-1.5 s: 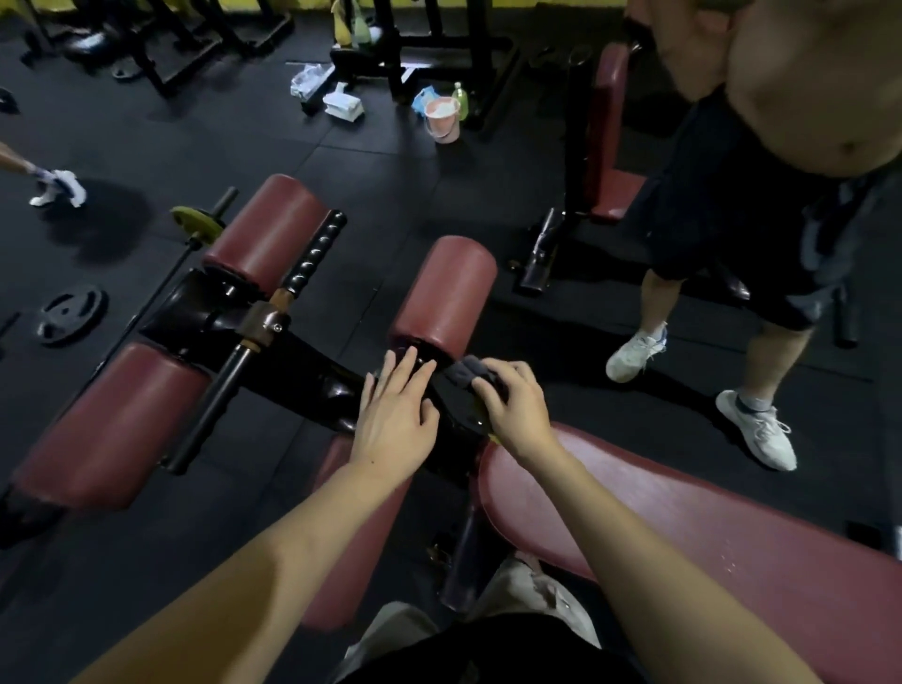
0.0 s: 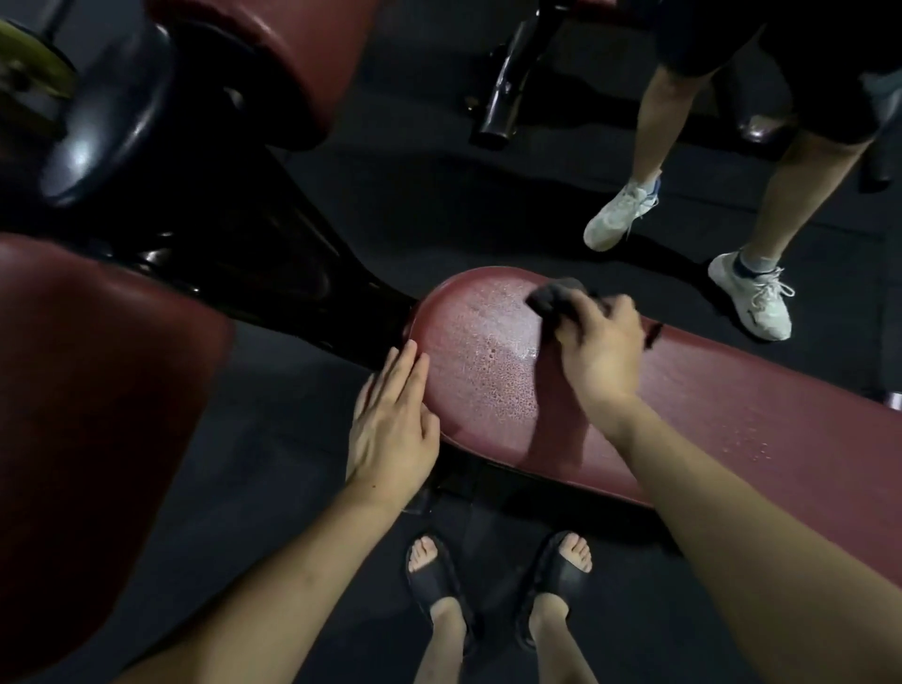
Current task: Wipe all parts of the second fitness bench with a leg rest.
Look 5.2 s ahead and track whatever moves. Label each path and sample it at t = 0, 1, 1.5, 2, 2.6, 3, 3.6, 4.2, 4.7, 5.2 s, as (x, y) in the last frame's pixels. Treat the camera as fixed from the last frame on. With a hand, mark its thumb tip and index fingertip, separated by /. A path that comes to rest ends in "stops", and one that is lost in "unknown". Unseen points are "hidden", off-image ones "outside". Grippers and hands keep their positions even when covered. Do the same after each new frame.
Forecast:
gray and yellow cleaning cloth: (567, 302) (485, 299) (476, 324) (473, 370) (444, 384) (443, 389) (537, 413) (620, 424) (609, 375) (604, 313)
left hand: (419, 407)/(419, 354) (405, 408)/(414, 359) (399, 412)/(407, 361) (391, 421)/(401, 371) (358, 430)/(365, 382) (370, 428)/(378, 378) (406, 440)/(424, 384) (424, 436)/(442, 385) (453, 396)/(470, 355) (480, 354)/(475, 314)
right hand: (567, 318)/(569, 292) (461, 304)/(463, 283) (458, 331)/(463, 310) (458, 377)/(468, 352) (432, 399)/(433, 371) (437, 405)/(434, 379) (526, 424)/(529, 397) (609, 433)/(610, 408) (599, 378)/(602, 360) (603, 317)/(606, 298)

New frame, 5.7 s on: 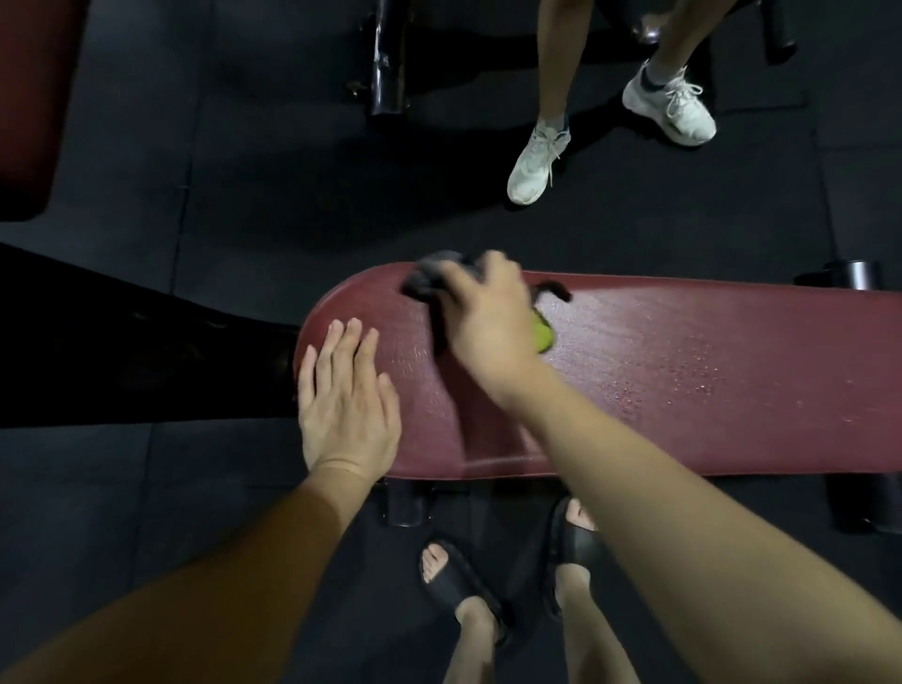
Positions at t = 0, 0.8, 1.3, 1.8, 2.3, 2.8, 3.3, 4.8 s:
gray and yellow cleaning cloth: (451, 278) (611, 296) (631, 341) (617, 395) (635, 421) (608, 413) (729, 378) (762, 289)
left hand: (376, 374)/(359, 328) (398, 365)/(373, 332) (401, 368)/(384, 333) (401, 372)/(387, 335) (400, 374)/(395, 344) (419, 381)/(414, 354) (581, 379)/(577, 339) (577, 370)/(559, 324)
right hand: (450, 285)/(444, 262) (598, 300)/(606, 289) (626, 345)/(633, 326) (617, 404)/(628, 384) (630, 430)/(638, 405) (603, 425)/(602, 401) (728, 386)/(738, 364) (745, 300)/(746, 278)

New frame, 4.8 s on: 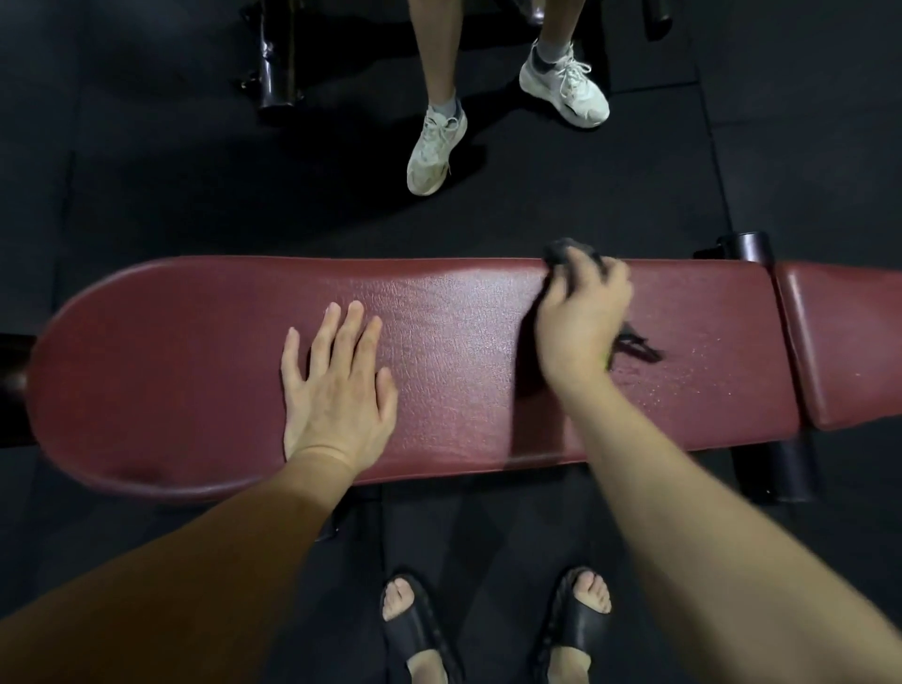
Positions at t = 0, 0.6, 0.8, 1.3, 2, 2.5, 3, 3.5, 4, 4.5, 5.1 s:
gray and yellow cleaning cloth: (578, 264) (468, 306) (526, 317) (499, 371) (588, 416) (581, 433) (581, 418) (572, 401) (679, 317) (722, 274) (731, 267)
left hand: (379, 365)/(362, 316) (380, 365)/(364, 314) (380, 364)/(364, 316) (384, 366)/(367, 318) (384, 368)/(372, 322) (382, 371)/(377, 343) (389, 378)/(391, 355) (471, 399)/(472, 365) (560, 346)/(549, 305) (567, 343)/(547, 304) (568, 343)/(548, 304)
right hand: (560, 276)/(564, 253) (458, 329)/(461, 295) (528, 334)/(524, 305) (504, 387)/(502, 356) (587, 429)/(596, 400) (577, 448)/(586, 417) (580, 431)/(587, 403) (573, 415)/(571, 390) (682, 323)/(686, 297) (719, 285)/(713, 264) (722, 274)/(722, 256)

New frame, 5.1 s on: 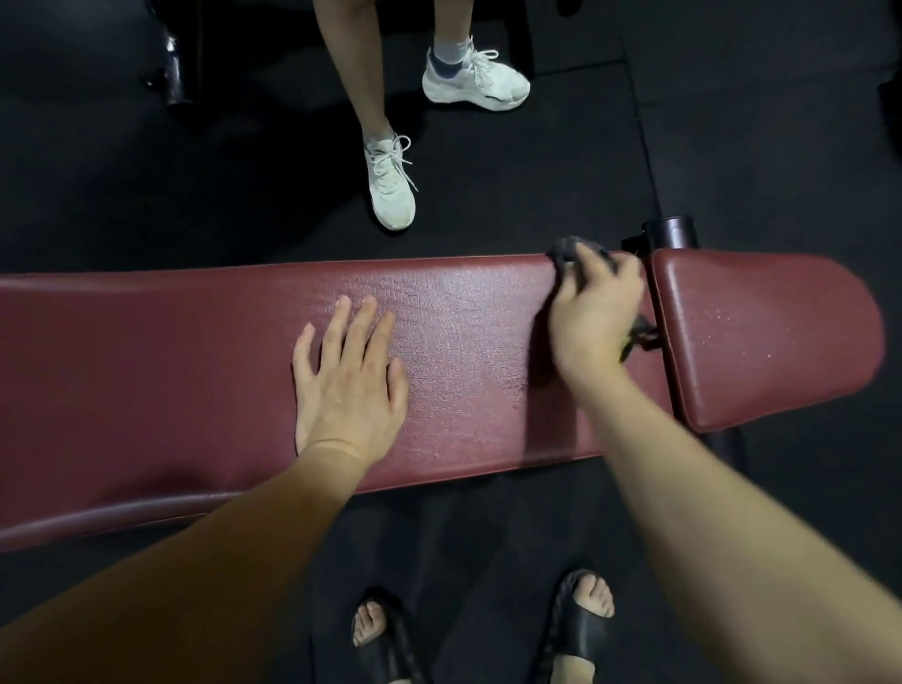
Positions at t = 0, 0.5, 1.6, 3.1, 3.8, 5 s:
gray and yellow cleaning cloth: (582, 261) (589, 287) (529, 392) (628, 250) (639, 296) (654, 392)
left hand: (391, 355)/(377, 312) (392, 356)/(378, 313) (391, 357)/(377, 313) (534, 352)/(527, 317) stops
right hand: (571, 269)/(575, 249) (581, 299)/(588, 274) (512, 412)/(522, 379) (627, 254)/(627, 235) (642, 308)/(646, 279) (654, 405)/(658, 379)

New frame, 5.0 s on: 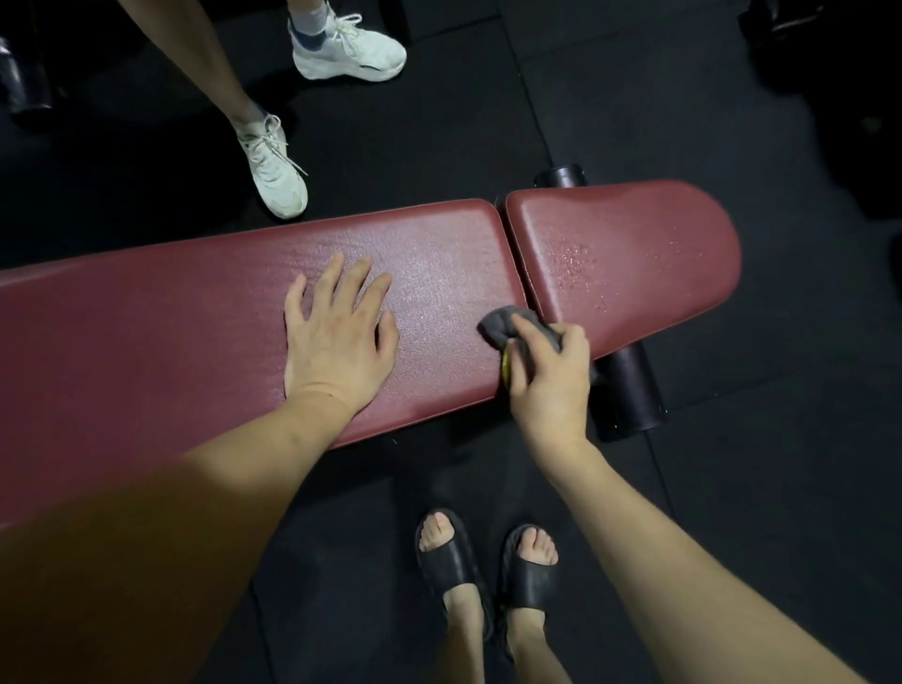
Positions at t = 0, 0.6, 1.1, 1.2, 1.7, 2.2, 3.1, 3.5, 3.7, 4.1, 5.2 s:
gray and yellow cleaning cloth: (514, 333) (496, 333) (576, 205) (570, 181) (565, 246) (569, 250) (658, 175) (654, 172) (594, 200) (682, 207) (663, 257)
left hand: (383, 311)/(377, 276) (389, 327)/(395, 294) (502, 291)/(501, 252) (509, 285)/(501, 245) (507, 280)/(489, 245) (509, 278)/(489, 246) (516, 278)/(511, 245) (518, 281)/(515, 249) (520, 279)/(515, 251) stops
right hand: (515, 346)/(517, 319) (493, 340)/(495, 315) (581, 212)/(575, 186) (577, 188)/(570, 165) (561, 256)/(551, 239) (563, 261)/(550, 249) (643, 174)/(633, 168) (657, 175)/(649, 159) (577, 210)/(572, 192) (673, 215)/(674, 198) (647, 271)/(647, 249)

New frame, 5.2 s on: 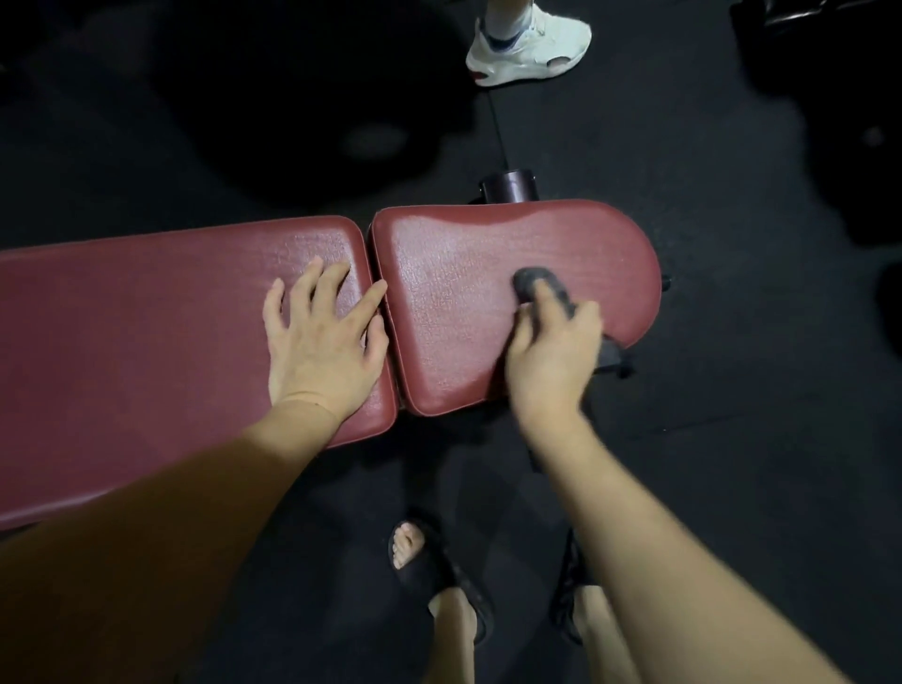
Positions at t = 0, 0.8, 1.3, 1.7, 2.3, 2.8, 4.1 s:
gray and yellow cleaning cloth: (547, 295) (473, 367) (421, 323) (418, 365) (584, 223) (589, 200) (625, 272)
left hand: (370, 316)/(371, 284) (331, 356)/(342, 319) (341, 351)/(342, 317) (342, 351)/(346, 317) (445, 294)/(456, 266) (468, 287)/(474, 265) (507, 317)/(517, 291)
right hand: (526, 310)/(533, 284) (473, 381)/(471, 351) (409, 325)/(406, 303) (407, 380)/(402, 357) (587, 223)/(586, 206) (595, 204)/(586, 192) (621, 278)/(618, 261)

